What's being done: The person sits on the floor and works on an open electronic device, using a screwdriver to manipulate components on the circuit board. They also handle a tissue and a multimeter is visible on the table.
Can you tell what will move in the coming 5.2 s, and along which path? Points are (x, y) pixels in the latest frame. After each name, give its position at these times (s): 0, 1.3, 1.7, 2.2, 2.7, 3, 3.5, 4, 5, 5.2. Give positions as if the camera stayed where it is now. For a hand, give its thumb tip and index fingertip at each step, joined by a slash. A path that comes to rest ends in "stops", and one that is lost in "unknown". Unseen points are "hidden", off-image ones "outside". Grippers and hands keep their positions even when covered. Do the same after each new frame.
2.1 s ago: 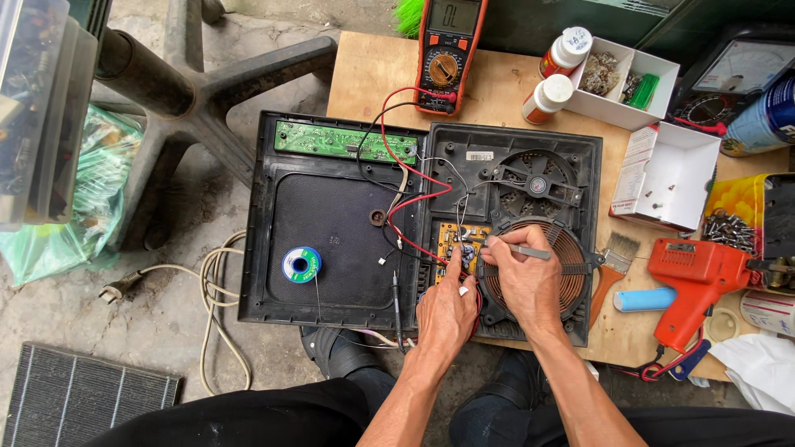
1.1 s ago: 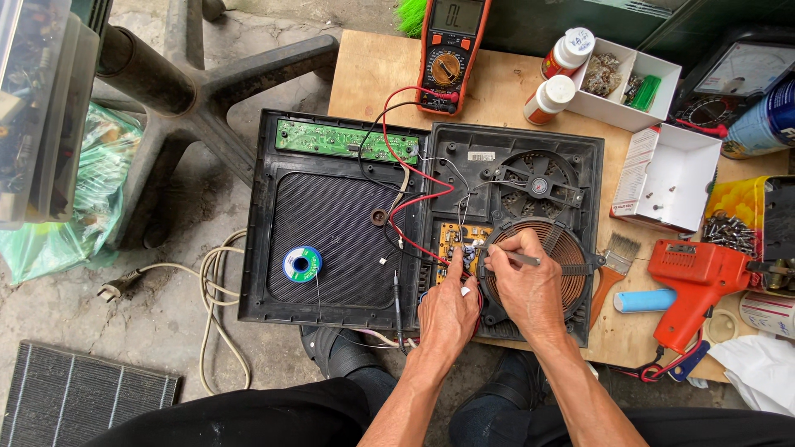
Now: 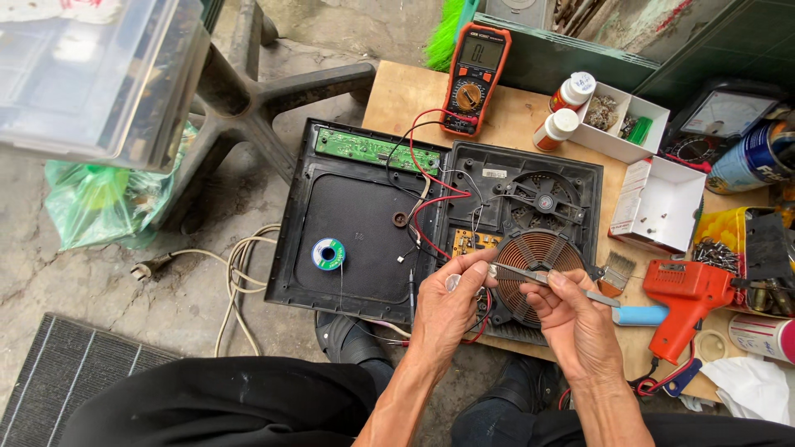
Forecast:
metal tweezers: (554, 284) (514, 287) (528, 283) (538, 282) (591, 287) (556, 264) (547, 265) (543, 270) (592, 250) (562, 272)
white tissue piece: (452, 283) (399, 287) (420, 271) (447, 249) (478, 226) (494, 268) (495, 275) (497, 264) (489, 265) (511, 271)
small used tissue wad: (491, 269) (439, 270) (403, 193) (384, 115) hidden hidden hidden hidden hidden hidden
left hand: (482, 264)/(496, 250) (426, 272)/(429, 260) (400, 201)/(403, 183) (402, 103)/(405, 109) (475, 214)/(476, 182) (486, 253)/(488, 210) (486, 261)/(490, 270) (500, 245)/(499, 251) (484, 265)/(492, 248) (495, 272)/(502, 255)
right hand: (552, 280)/(560, 282) (510, 283)/(512, 281) (526, 275)/(529, 275) (534, 275)/(538, 276) (569, 255)/(546, 271) (503, 265)/(504, 268) (501, 276)/(510, 276) (514, 262)/(517, 262) (563, 252)/(562, 247) (536, 265)/(536, 266)

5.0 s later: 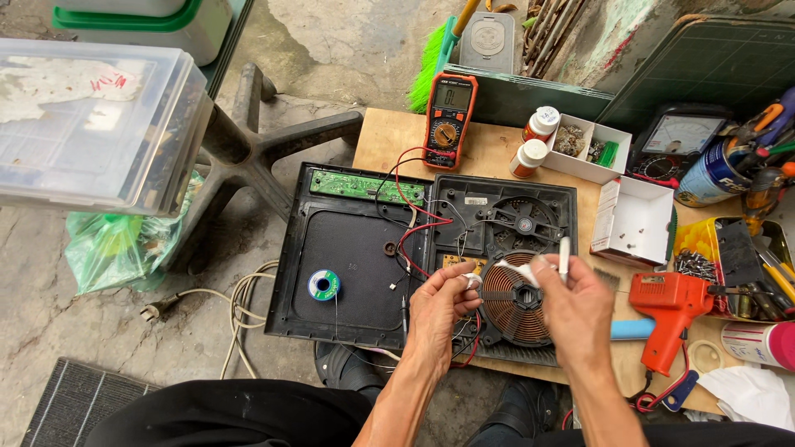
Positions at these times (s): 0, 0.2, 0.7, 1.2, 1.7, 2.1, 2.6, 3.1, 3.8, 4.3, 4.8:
metal tweezers: (564, 261) (536, 281) (519, 290) (582, 273) (661, 251) (523, 293) (494, 293) (491, 307) (482, 279) (491, 280) (485, 276)
white tissue piece: (472, 281) (492, 284) (486, 292) (429, 259) (427, 275) (444, 292) (444, 289) (452, 297) (451, 269) stops
left hand: (467, 281)/(474, 265) (476, 286)/(483, 271) (476, 284)/(480, 275) (428, 262)/(430, 252) (425, 272)/(424, 271) (441, 291)/(441, 287) (438, 289)/(442, 285) (447, 297)/(454, 290) (436, 304)/(437, 295) stops
right hand: (537, 264)/(537, 260) (512, 277)/(513, 278) (499, 290)/(499, 278) (502, 285)/(508, 297) (642, 231)/(608, 251) (509, 291)/(503, 285) (476, 297)/(473, 286) (478, 308)/(479, 301) (466, 279)/(466, 277) (474, 279)/(474, 275) (472, 277)/(473, 275)

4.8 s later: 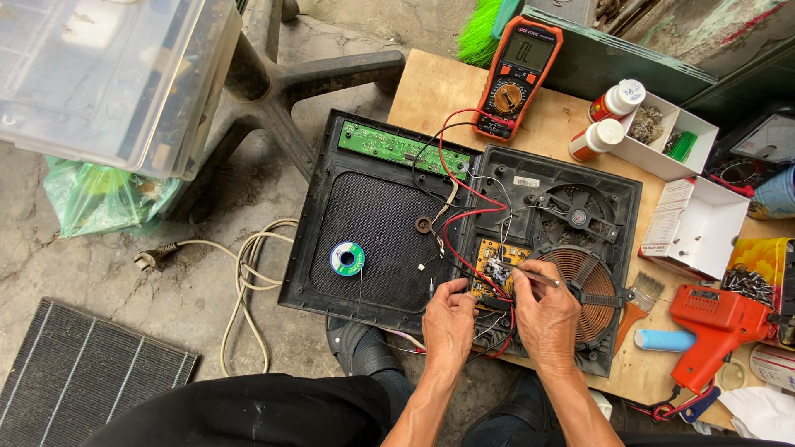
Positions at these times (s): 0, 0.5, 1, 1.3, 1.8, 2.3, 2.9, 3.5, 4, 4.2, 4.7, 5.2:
metal tweezers: (533, 274) (536, 276) (534, 273) (533, 270) (534, 279) (532, 279) (560, 269) (546, 273) (562, 275) (580, 275) (562, 250) (536, 247)
white tissue piece: (496, 263) (495, 265) (496, 263) (495, 265) (498, 267) (497, 263) (517, 261) (508, 253) (516, 255) (529, 251) (510, 243) (495, 253)
left hand: (467, 294)/(470, 284) (468, 295)/(470, 284) (468, 296)/(470, 285) (468, 296)/(470, 285) (468, 296)/(470, 285) (469, 295)/(470, 285) (468, 294)/(471, 284) (470, 294)/(472, 285) (485, 267)/(482, 251) (496, 264)/(490, 244) (537, 287)/(497, 252) (531, 303)/(498, 264)
right hand: (517, 273)/(518, 270) (517, 275)/(517, 271) (518, 271)/(516, 269) (518, 270)/(514, 268) (518, 277)/(516, 276) (518, 275)/(516, 277) (543, 261)/(543, 263) (531, 267)/(528, 265) (541, 268)/(542, 264) (556, 264)/(558, 261) (543, 249)/(545, 243) (526, 251)/(524, 245)

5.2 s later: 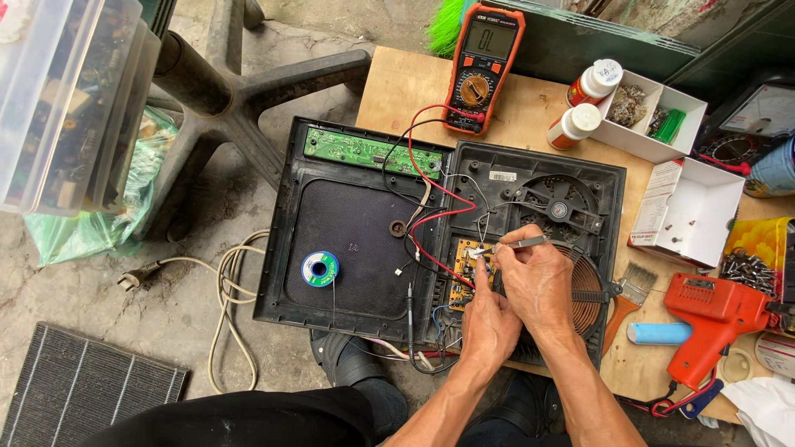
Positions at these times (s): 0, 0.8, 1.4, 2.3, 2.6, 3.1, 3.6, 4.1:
metal tweezers: (514, 245) (524, 261) (536, 254) (517, 259) (505, 264) (541, 256) (533, 260) (503, 262)
right hand: (504, 249)/(502, 243) (511, 260)/(509, 261) (520, 250)/(518, 250) (503, 259)/(501, 255) (495, 264)/(492, 259) (523, 252)/(528, 253) (517, 256)/(521, 257) (492, 261)/(494, 260)

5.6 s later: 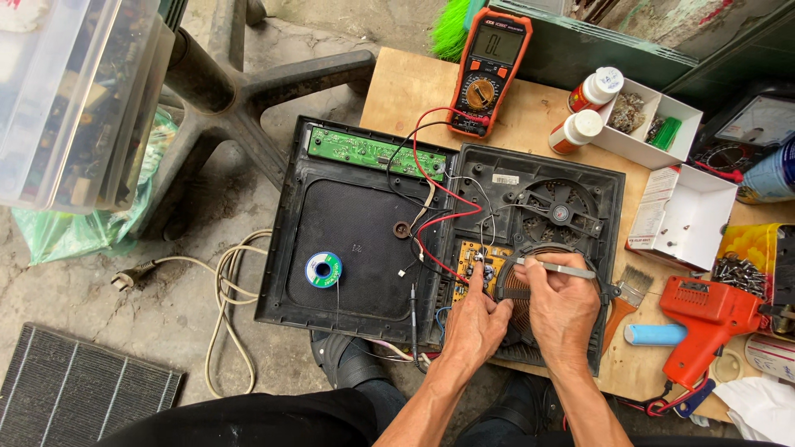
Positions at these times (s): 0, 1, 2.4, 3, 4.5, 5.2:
metal tweezers: (553, 267) (552, 269) (554, 265) (579, 279) (583, 291) (576, 288)
white tissue piece: (481, 257) (482, 256) (496, 255) (513, 259) (502, 268) (498, 266)
left hand: (509, 303)/(476, 261) (506, 298)/(478, 263) (505, 299)/(480, 263) (500, 279)/(493, 263) (497, 270)/(495, 267) (492, 269)/(492, 271)
right hand: (531, 258)/(536, 261) (534, 263)/(542, 259) (537, 258)/(544, 256) (566, 271)/(577, 273) (569, 285)/(582, 285) (563, 281)/(578, 281)

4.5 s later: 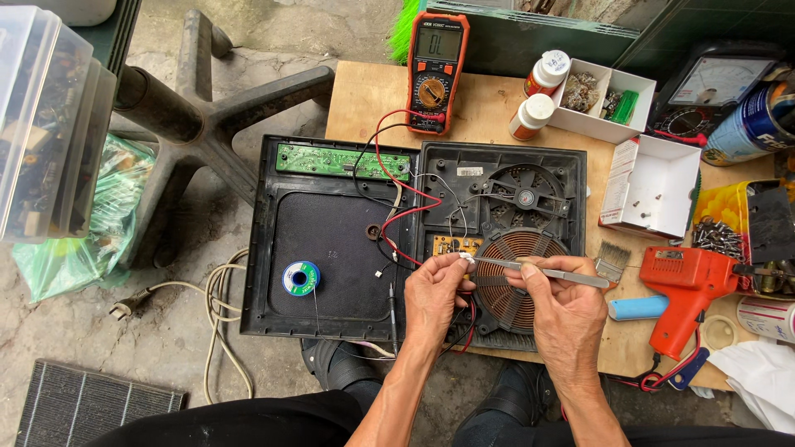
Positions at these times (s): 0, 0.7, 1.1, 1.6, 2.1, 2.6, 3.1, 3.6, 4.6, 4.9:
metal tweezers: (542, 271) (535, 269) (532, 266) (524, 266) (518, 264) (526, 264) (518, 262) (519, 262) (508, 253) (512, 254)
white tissue piece: (466, 258) (461, 256) (460, 256) (454, 259) (451, 257) (444, 256) (443, 255) (448, 257) (459, 249) (456, 249)
left hand: (464, 260)/(464, 259) (457, 260)/(459, 263) (453, 261)/(453, 264) (446, 255)/(443, 248) (444, 258)/(448, 253) (434, 256)/(441, 253) (434, 255)/(441, 258) (439, 257)/(449, 258) (444, 278)/(446, 265) (452, 281)/(454, 261)
right hand: (527, 266)/(540, 265) (522, 263)/(536, 262) (518, 260)/(535, 260) (509, 260)/(526, 260) (503, 260)/(520, 258) (508, 259)/(526, 258) (508, 258)/(525, 255) (506, 258)/(523, 255) (493, 249)/(506, 246) (497, 250)/(510, 246)

